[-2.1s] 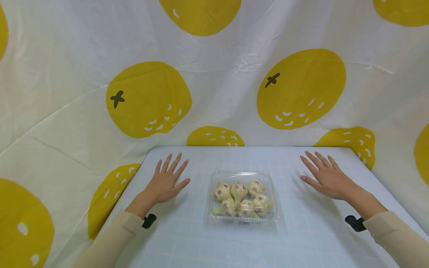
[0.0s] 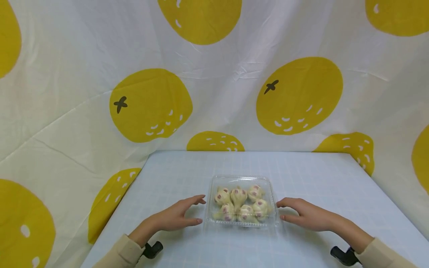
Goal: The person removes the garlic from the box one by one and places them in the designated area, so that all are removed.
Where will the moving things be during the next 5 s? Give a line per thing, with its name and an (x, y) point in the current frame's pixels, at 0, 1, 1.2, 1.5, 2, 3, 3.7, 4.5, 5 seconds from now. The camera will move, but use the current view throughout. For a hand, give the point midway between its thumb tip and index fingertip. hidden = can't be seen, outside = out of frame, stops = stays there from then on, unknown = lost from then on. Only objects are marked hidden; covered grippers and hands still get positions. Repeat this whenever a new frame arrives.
left hand: (203, 209) (205, 215) (205, 215) (205, 216) (205, 221) (206, 225) stops
right hand: (277, 214) (279, 223) (279, 223) (280, 224) (280, 225) (279, 227) (279, 231) stops

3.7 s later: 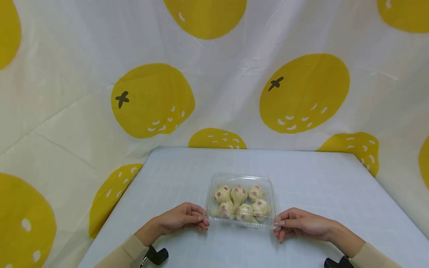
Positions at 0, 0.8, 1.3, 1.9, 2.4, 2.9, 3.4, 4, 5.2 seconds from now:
clear plastic clamshell box: (242, 203) (242, 203) (242, 203) (242, 203) (242, 203) (242, 202) (242, 201) (242, 200) (241, 193)
right hand: (278, 232) (279, 230) (280, 231) (280, 232) (280, 232) (279, 230) (276, 220) stops

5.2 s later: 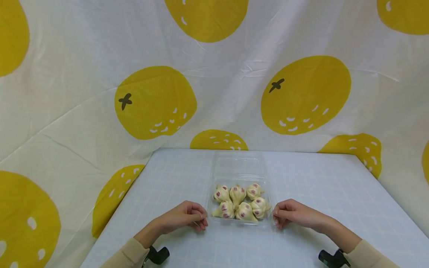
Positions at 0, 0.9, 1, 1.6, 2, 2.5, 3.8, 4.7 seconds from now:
white garlic bulb with purple marks: (222, 194) (222, 194) (222, 194) (222, 194) (222, 194) (222, 194) (219, 194) (226, 180)
left hand: (205, 220) (207, 188) stops
right hand: (274, 219) (272, 200) (271, 199) (258, 196) (243, 196) (225, 193) (214, 196) (223, 178)

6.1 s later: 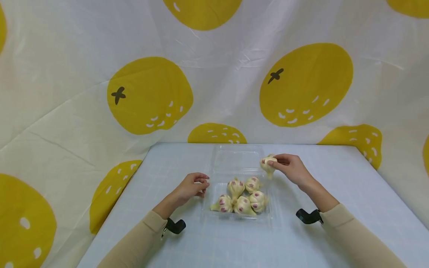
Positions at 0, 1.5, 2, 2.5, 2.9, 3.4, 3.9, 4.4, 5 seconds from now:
white garlic bulb with purple marks: (269, 165) (282, 162) stops
right hand: (271, 161) (286, 158) (283, 160) (286, 160) (287, 160) (274, 166) (255, 178) (240, 189) (229, 189)

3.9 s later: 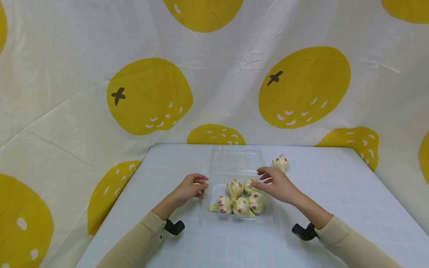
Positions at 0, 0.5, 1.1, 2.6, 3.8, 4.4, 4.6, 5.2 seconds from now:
white garlic bulb with purple marks: (235, 188) (235, 188) (227, 188) (225, 188) (257, 171) (283, 161) (290, 159) (300, 162)
right hand: (254, 179) (239, 190) (228, 190) (227, 189) (259, 169) (288, 157) (294, 156) (306, 160)

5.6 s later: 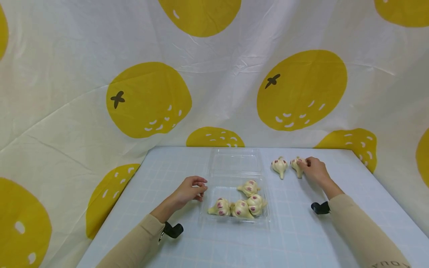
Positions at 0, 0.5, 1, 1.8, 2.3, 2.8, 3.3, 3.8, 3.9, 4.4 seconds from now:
white garlic bulb with purple marks: (240, 209) (240, 209) (240, 209) (240, 209) (240, 209) (240, 209) (240, 209) (238, 208) (237, 206) (234, 202)
white garlic bulb with purple marks: (222, 207) (222, 207) (222, 207) (222, 207) (222, 207) (222, 207) (222, 207) (221, 205) (221, 203) (215, 197)
right hand: (304, 163) (301, 163) (301, 163) (305, 162) (284, 169) (261, 185) (238, 202) (229, 210) (228, 207) (229, 202)

